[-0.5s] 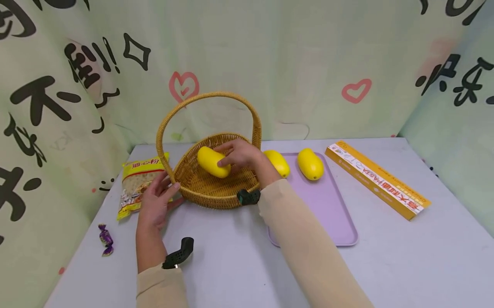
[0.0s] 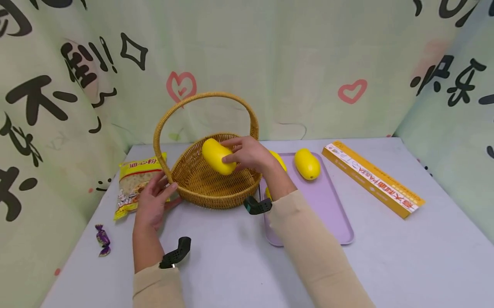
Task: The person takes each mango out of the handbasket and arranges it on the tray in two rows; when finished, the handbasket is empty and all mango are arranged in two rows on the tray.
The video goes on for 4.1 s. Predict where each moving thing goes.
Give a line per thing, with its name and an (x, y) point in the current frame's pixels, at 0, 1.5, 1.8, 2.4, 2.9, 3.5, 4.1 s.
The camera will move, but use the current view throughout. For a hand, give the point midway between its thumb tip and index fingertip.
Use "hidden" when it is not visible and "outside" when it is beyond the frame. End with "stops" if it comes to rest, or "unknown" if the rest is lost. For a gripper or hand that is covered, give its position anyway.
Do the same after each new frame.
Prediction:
yellow mango: (218, 157) (271, 163) (285, 172) (309, 190) (322, 203) stops
right hand: (228, 153) (283, 163) (298, 171) (320, 188) (331, 200) stops

